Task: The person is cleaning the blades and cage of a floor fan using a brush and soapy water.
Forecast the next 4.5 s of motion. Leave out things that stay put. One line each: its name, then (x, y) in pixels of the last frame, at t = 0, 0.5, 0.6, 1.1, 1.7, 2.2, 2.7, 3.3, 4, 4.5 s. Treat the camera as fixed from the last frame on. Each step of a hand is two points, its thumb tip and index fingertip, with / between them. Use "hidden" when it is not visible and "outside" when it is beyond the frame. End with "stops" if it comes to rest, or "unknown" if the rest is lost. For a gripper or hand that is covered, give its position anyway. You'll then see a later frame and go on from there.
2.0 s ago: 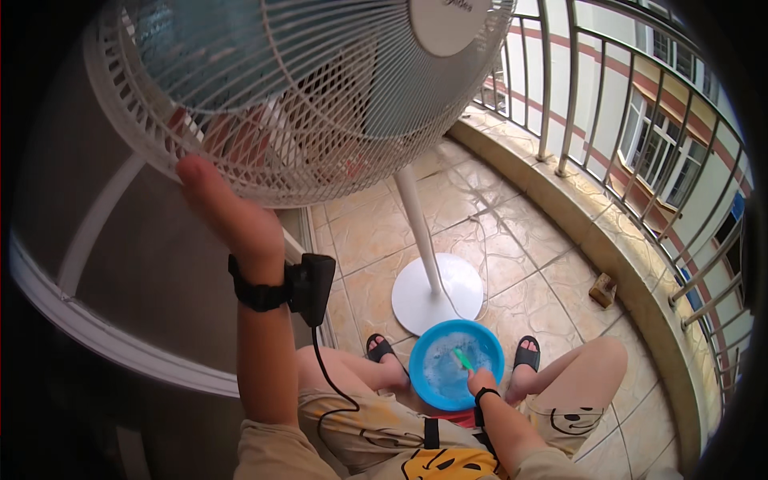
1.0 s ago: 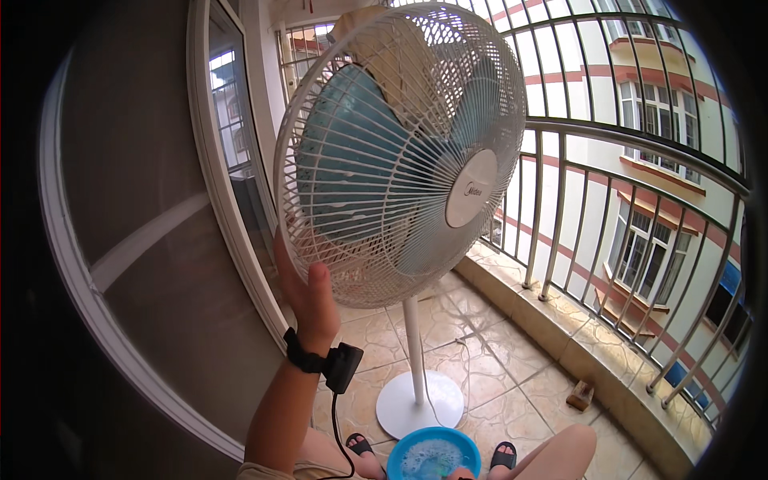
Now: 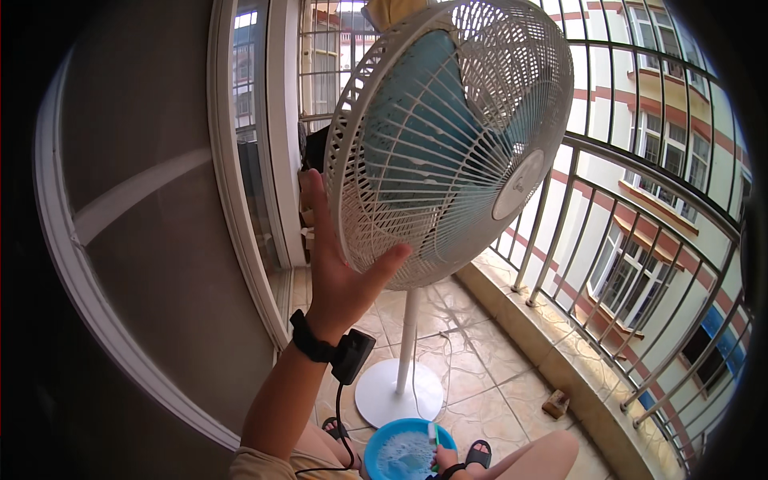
white pedestal fan with blue blades: (444, 150) (439, 153) (441, 147) (438, 159) (429, 165) (427, 169) (424, 177) (418, 175) (444, 158) (452, 149)
green scrub brush: (434, 444) (530, 335) (549, 322) (617, 201) (585, 130) (580, 145) (546, 195) (493, 263) (605, 172) (577, 103)
left hand: (402, 251)/(319, 177) (401, 284)/(366, 227) (400, 284)/(365, 229) (394, 278)/(361, 227) (393, 271)/(353, 236) (394, 270)/(354, 236) (411, 275)/(362, 235) (412, 273)/(366, 237) (405, 278)/(362, 242) (418, 278)/(369, 236)
right hand: (436, 445)/(431, 452) (532, 347)/(525, 349) (551, 335)/(546, 335) (616, 199)/(610, 204) (578, 137)/(584, 119) (575, 153)/(582, 125) (543, 203)/(557, 172) (487, 275)/(508, 241) (598, 185)/(603, 164) (567, 105)/(561, 111)

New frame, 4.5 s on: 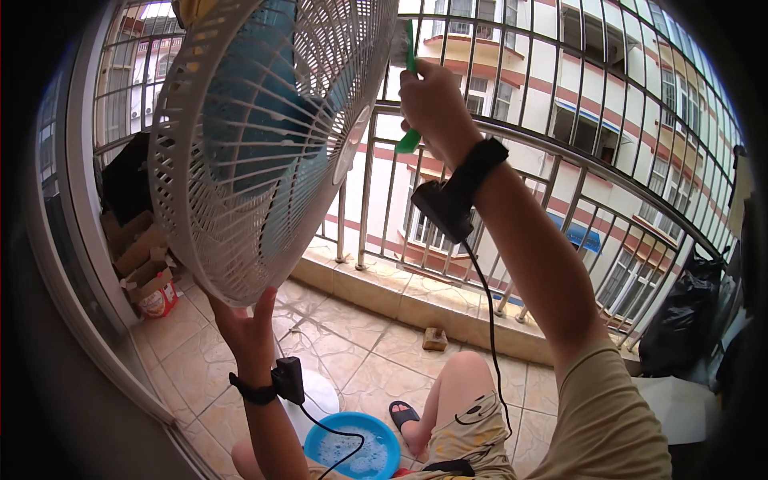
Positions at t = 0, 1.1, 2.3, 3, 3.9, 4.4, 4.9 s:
white pedestal fan with blue blades: (270, 138) (283, 136) (325, 115) (315, 119) (305, 123) (303, 127) (292, 127)
green scrub brush: (410, 72) (435, 148) (386, 50) (395, 67) (361, 82) (370, 136) (336, 108)
left hand: (270, 288)/(202, 262) (277, 284)/(204, 253) (325, 35)/outside (292, 47)/outside (278, 43)/outside (264, 53)/outside (269, 43)/outside
right hand: (401, 75)/(390, 81) (434, 162)/(429, 142) (371, 73)/(402, 31) (389, 71)/(400, 42) (340, 109)/(360, 54) (363, 123)/(385, 100) (308, 132)/(320, 76)

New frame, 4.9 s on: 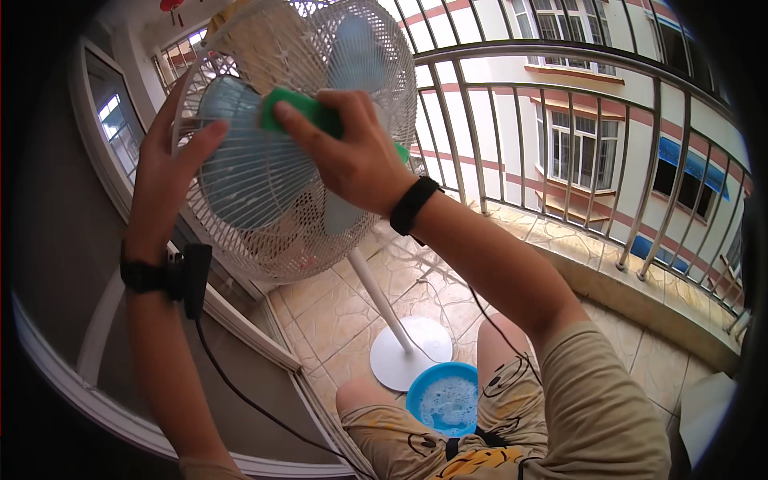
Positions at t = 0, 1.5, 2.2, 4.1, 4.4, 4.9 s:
white pedestal fan with blue blades: (288, 150) (294, 152) (287, 157) (296, 190) (320, 173) (337, 162)
green scrub brush: (318, 118) (310, 10) (372, 134) (337, 186) (374, 255) (380, 234)
left hand: (219, 124)/(198, 79) (241, 133)/(208, 69) (229, 136)/(198, 84) (275, 82)/(240, 46) (309, 63)/(258, 40) (321, 56)/(266, 41)
right hand: (312, 141)/(278, 111) (309, 39)/outside (372, 158)/(356, 116) (334, 209)/(324, 167) (369, 259)/(365, 224) (382, 238)/(377, 208)

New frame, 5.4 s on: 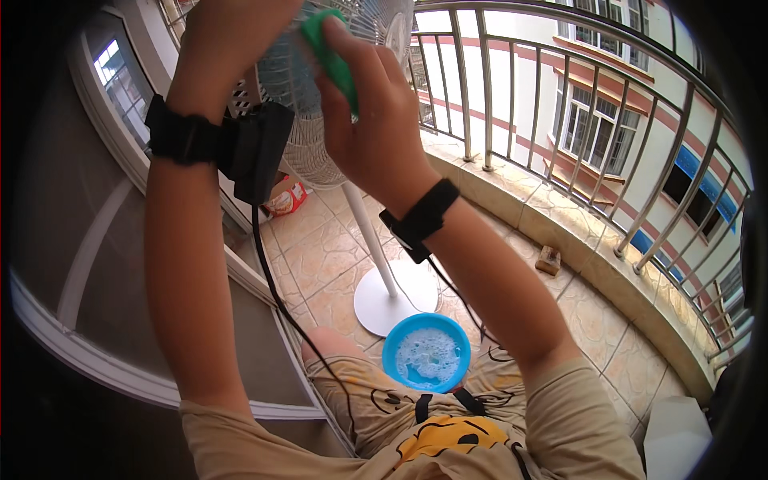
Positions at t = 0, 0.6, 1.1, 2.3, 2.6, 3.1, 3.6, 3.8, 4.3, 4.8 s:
white pedestal fan with blue blades: (306, 84) (301, 86) (307, 81) (316, 92) (333, 84) (296, 80) (284, 83) (276, 85) (266, 80) (290, 75)
green scrub brush: (336, 62) (346, 66) (358, 174) (350, 233) (385, 242) (387, 150) (378, 222) (408, 132) (371, 197) (409, 127)
left hand: outside outside outside outside outside (202, 40)/outside (163, 78)/(169, 22) (161, 78)/(165, 23) (141, 86)/(141, 48) (160, 70)/(170, 26)
right hand: (330, 89)/(338, 30) (332, 96)/(335, 31) (350, 188)/(346, 143) (335, 204)/(349, 183) (365, 216)/(378, 200) (396, 115)/(417, 100) (371, 205)/(384, 182) (414, 112)/(428, 96) (370, 186)/(379, 154) (402, 117)/(414, 89)

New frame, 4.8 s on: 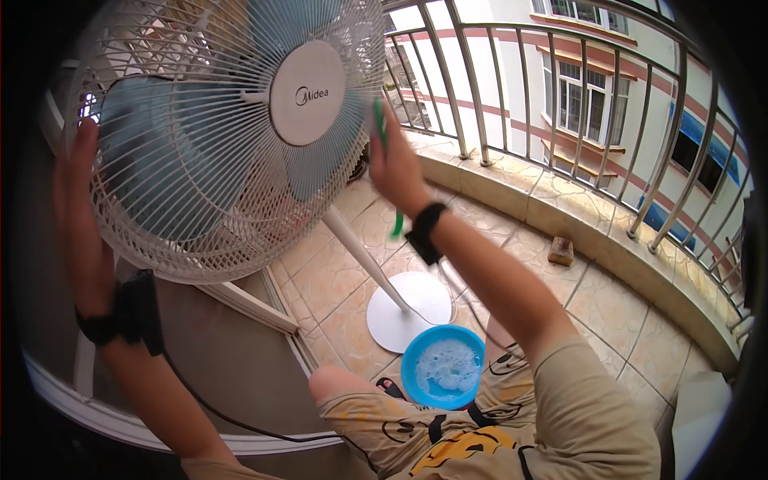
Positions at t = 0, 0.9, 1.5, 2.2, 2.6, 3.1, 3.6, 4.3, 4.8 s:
white pedestal fan with blue blades: (228, 132) (232, 142) (233, 142) (180, 128) (180, 147) (182, 137) (205, 111) (212, 100) (218, 95)
green scrub brush: (384, 150) (365, 261) (368, 212) (183, 235) (135, 162) (116, 96) outside hidden outside
left hand: (94, 172)/(91, 122) (96, 159)/(95, 113) (170, 277)/(169, 218) (257, 227)/(163, 200) (254, 234)/(163, 204) (256, 229)/(159, 200) (258, 218)/(169, 185) (259, 223)/(172, 191) (258, 201)/(171, 174)
right hand: (374, 140)/(383, 105) (356, 254)/(367, 221) (356, 221)/(376, 166) (214, 230)/(146, 258) (175, 148)/(112, 184) (172, 108)/(119, 129) unknown

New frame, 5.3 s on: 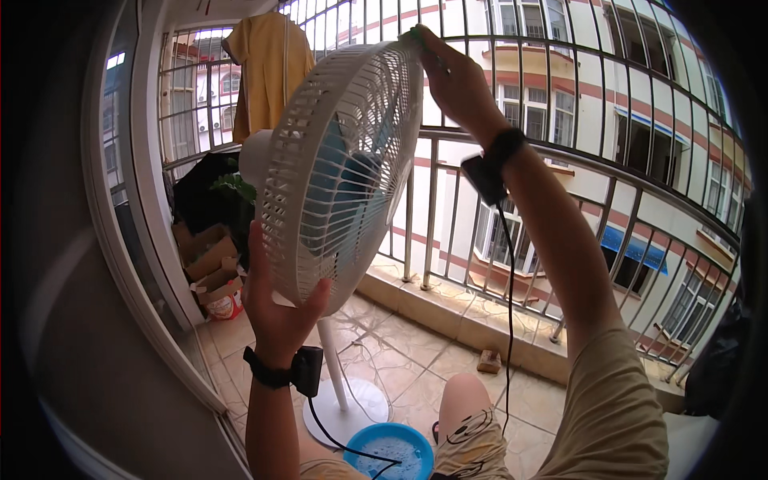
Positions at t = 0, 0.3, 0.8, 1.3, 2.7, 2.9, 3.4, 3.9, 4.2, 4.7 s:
white pedestal fan with blue blades: (336, 174) (319, 179) (318, 179) (312, 182) (322, 215) (319, 218) (317, 218) (322, 214) stops
green scrub brush: (425, 46) (381, 53) (389, 83) (352, 172) (356, 330) (352, 319) (373, 328) (358, 302) (351, 324) (350, 383)
left hand: (317, 283)/(249, 221) (305, 287)/(235, 231) (310, 294)/(234, 237) (308, 290)/(227, 235) (290, 285)/(239, 225) (284, 282)/(233, 225) (326, 306)/(229, 235) (319, 301)/(226, 230) (326, 298)/(227, 227) (329, 281)/(237, 223)
right hand: (412, 59)/(407, 34) (380, 77)/(364, 41) (385, 106)/(376, 54) (356, 191)/(360, 134) (350, 346)/(331, 320) (341, 340)/(331, 309) (368, 342)/(363, 314) (364, 261)/(351, 260) (353, 281)/(341, 285) (339, 322)/(325, 329)

